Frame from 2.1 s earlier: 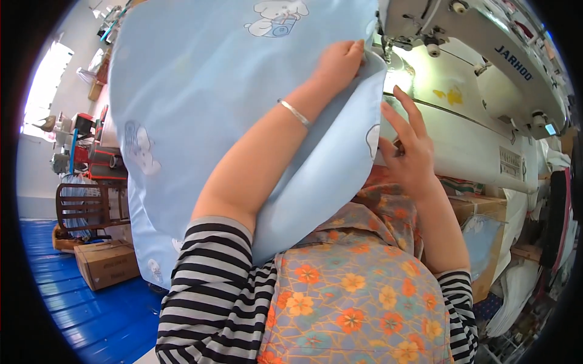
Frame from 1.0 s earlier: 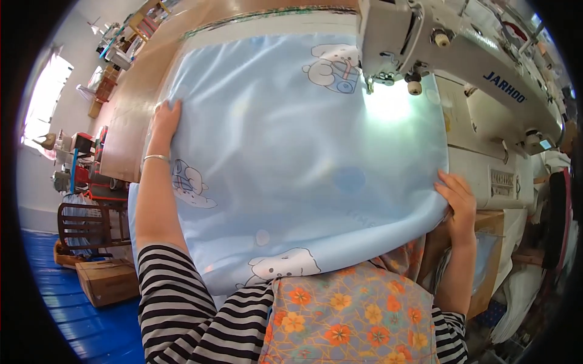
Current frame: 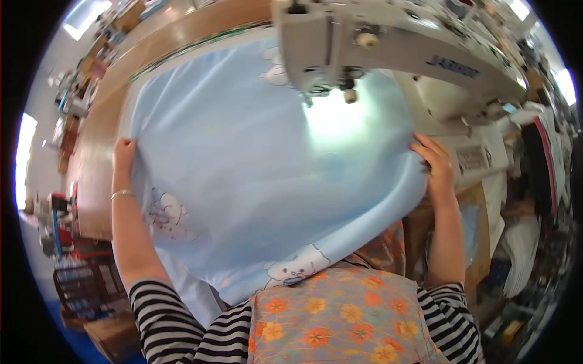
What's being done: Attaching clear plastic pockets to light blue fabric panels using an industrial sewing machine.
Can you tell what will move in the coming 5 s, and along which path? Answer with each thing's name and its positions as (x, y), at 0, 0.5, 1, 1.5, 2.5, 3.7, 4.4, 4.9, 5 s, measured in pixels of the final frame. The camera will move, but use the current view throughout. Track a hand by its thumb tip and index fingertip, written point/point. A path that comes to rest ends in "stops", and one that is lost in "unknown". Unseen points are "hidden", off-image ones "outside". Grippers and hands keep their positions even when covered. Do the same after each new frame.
light blue puppy-print fabric panel: (264, 164) (265, 162) (279, 172) (337, 172) (274, 180) stops
clear plastic pocket with grey trim: (469, 232) (469, 232) (469, 232) (469, 232) (408, 230) (369, 273) (363, 271) (325, 261) (319, 260)
small dark thread snips: (426, 166) (424, 164) (447, 213) (406, 232) (313, 257) (332, 221) (361, 199) (377, 203) (379, 195)
left hand: (133, 139)/(130, 143) (133, 136)/(130, 139) (259, 157)/(253, 126) (323, 193)/(328, 153) (267, 180)/(269, 156) (309, 171)/(314, 170) (318, 192)/(319, 188) (333, 200)/(337, 195) (334, 203)/(340, 199)
right hand: (424, 156)/(412, 146) (424, 157)/(415, 144) (435, 201)/(431, 193) (395, 235)/(395, 232) (321, 250)/(327, 244) (333, 217)/(328, 214) (343, 197)/(346, 187) (352, 199)/(350, 191) (350, 199)/(348, 190)

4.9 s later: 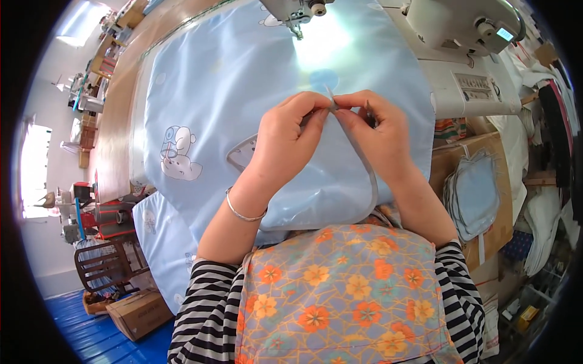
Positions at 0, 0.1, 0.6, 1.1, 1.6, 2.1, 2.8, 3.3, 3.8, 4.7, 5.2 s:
light blue puppy-print fabric panel: (269, 96) (269, 96) (269, 96) (269, 96) (269, 96) (257, 94) (254, 96) (275, 106) (269, 103) (230, 96) (241, 91)
clear plastic pocket with grey trim: (314, 177) (309, 177) (294, 178) (255, 116) (253, 112) (253, 105) (250, 100) (254, 95) (250, 86) (248, 73) (249, 75)
small dark thread snips: (368, 115) (370, 108) (359, 105) (323, 35) (320, 58) (339, 62) (326, 99) (323, 103) (319, 94) (331, 99) (326, 104)
left hand: (321, 114)/(324, 109) (321, 114)/(326, 109) (313, 122)/(314, 116) (237, 68)/(237, 62) (307, 74)/(303, 55) (306, 68)/(303, 51) (290, 79)/(291, 62) (161, 203)/(166, 200) (149, 197)/(150, 197) (219, 120)/(220, 118) (302, 85)/(307, 63)
right hand: (341, 113)/(337, 102) (341, 114)/(336, 105) (333, 119)/(332, 115) (310, 50)/(316, 50) (321, 56)/(308, 47) (341, 63)/(326, 54) (332, 99)/(312, 88) (334, 98)/(315, 88) (328, 90)/(312, 82) (334, 94)/(317, 84) (332, 100)/(313, 87)

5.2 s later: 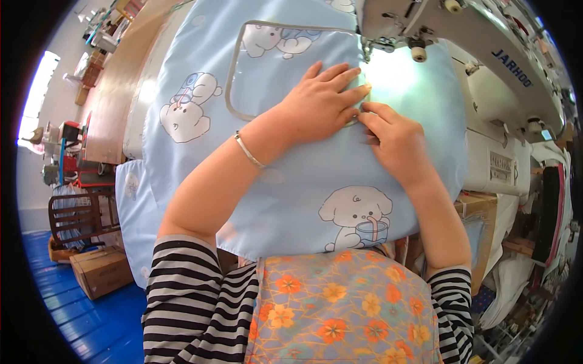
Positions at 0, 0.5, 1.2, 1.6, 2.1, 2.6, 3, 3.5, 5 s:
light blue puppy-print fabric panel: (301, 100) (312, 104) (314, 104) (316, 99) (317, 105) (315, 110) (318, 115) (317, 113) (327, 102)
clear plastic pocket with grey trim: (296, 73) (301, 74) (299, 65) (296, 51) (293, 49) (284, 61) (283, 71) (287, 68) (302, 70)
small dark thread snips: (371, 136) (460, 217) (414, 251) hidden hidden hidden hidden hidden (400, 244)
left hand: (353, 108)/(365, 87) (353, 114)/(365, 91) (352, 96)/(362, 87) (348, 79)/(358, 75) (348, 72)/(359, 68) (348, 76)/(354, 68) (352, 79)/(355, 67) (351, 77)/(358, 67) (359, 105)/(364, 84)
right hand: (376, 133)/(364, 115) (455, 207)/(466, 198) (423, 226)/(421, 221) (410, 237)/(413, 233) (424, 219)/(437, 207) (468, 171)/(483, 154) (479, 137)/(491, 121) (399, 225)/(401, 211) (408, 229)/(405, 231)

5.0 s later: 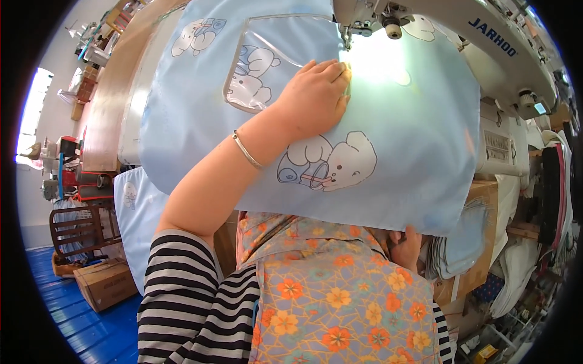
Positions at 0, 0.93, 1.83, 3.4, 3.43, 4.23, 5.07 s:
light blue puppy-print fabric panel: (314, 96) (317, 76) (304, 89) (286, 108) (289, 108) (294, 109) (292, 69)
clear plastic pocket with grey trim: (285, 66) (287, 45) (281, 37) (275, 70) (279, 71) (282, 60) (287, 26)
small dark thread snips: (401, 237) hidden hidden (361, 125) (363, 126) (361, 116) (364, 77)
left hand: (345, 95)/(348, 74) (327, 76)/(342, 65) (321, 60)/(339, 55) (322, 114)/(333, 95) (312, 121)/(325, 101) (207, 111)/(221, 97) (220, 63)/(231, 55)
right hand: (408, 220)/(405, 222) (436, 194)/(446, 184) (368, 188)/(366, 187) (365, 118)/(351, 106) (366, 118)/(352, 107) (366, 113)/(353, 99) (370, 79)/(356, 64)

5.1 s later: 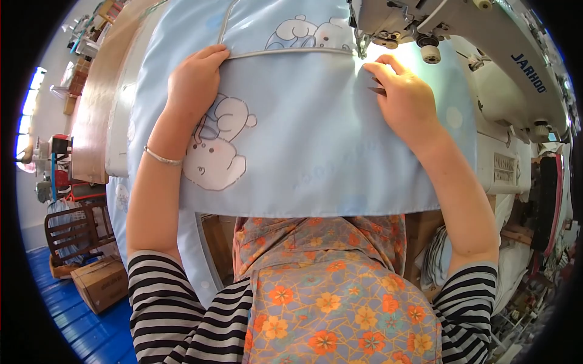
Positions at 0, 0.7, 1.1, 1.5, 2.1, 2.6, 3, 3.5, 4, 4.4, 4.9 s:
light blue puppy-print fabric panel: (296, 73) (259, 78) (259, 78) (242, 71) (266, 21) outside hidden hidden hidden hidden hidden
light blue puppy-print fabric panel: (187, 238) (187, 238) (187, 238) (187, 238) (187, 238) (187, 238) (187, 238) (152, 232) (122, 197) (162, 137) (201, 131)
clear plastic pocket with grey trim: (291, 23) (279, 22) (279, 22) (283, 13) outside hidden hidden hidden hidden hidden hidden
small dark thread snips: (377, 86) (365, 100) (231, 61) (277, 57) (456, 157) (447, 161) (474, 151) (475, 145) (444, 144) (358, 178) (342, 151)
left hand: (212, 63)/(226, 54) (199, 104)/(196, 85) (212, 63)/(212, 63) (224, 83)/(224, 79) (311, 114)/(310, 109) (317, 17)/(309, 1) (231, 195)/(224, 180) (185, 216)/(183, 215) (101, 110)/(100, 96) (333, 54)/(334, 40) (338, 88)/(349, 66)
right hand: (383, 89)/(370, 72) (364, 97)/(353, 78) (239, 70)/(240, 57) (271, 69)/(279, 55) (444, 148)/(445, 143) (440, 154)/(440, 146) (464, 143)/(463, 134) (467, 138)/(467, 131) (431, 136)/(429, 127) (368, 177)/(346, 151) (355, 142)/(339, 127)

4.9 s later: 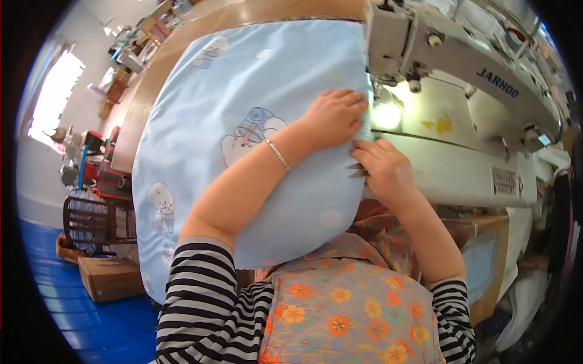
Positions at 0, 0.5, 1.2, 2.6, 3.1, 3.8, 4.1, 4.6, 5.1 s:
light blue puppy-print fabric panel: (251, 146) (282, 152) (307, 154) (323, 157) stops
clear plastic pocket with grey trim: (479, 264) (479, 264) (479, 264) (478, 272) (477, 272) (305, 188) (316, 193) (319, 202) (314, 155)
small dark thread snips: (359, 170) (427, 217) (470, 212) (457, 265) (480, 264) (365, 209) (414, 162) (408, 158) (395, 100)
left hand: (358, 122)/(367, 105) (260, 94)/(257, 83) (191, 113)/(182, 110) (368, 179)/(382, 145) (370, 178)/(385, 146) (353, 134)/(350, 108) (373, 136)/(373, 138) (378, 148)/(379, 148) (342, 107)/(346, 100)
right hand: (370, 164)/(357, 151) (427, 208)/(417, 196) (468, 205)/(462, 194) (452, 259)/(452, 258) (476, 257)/(474, 262) (374, 204)/(364, 185) (392, 158)/(390, 144) (387, 155)/(384, 150) (382, 111)/(384, 114)

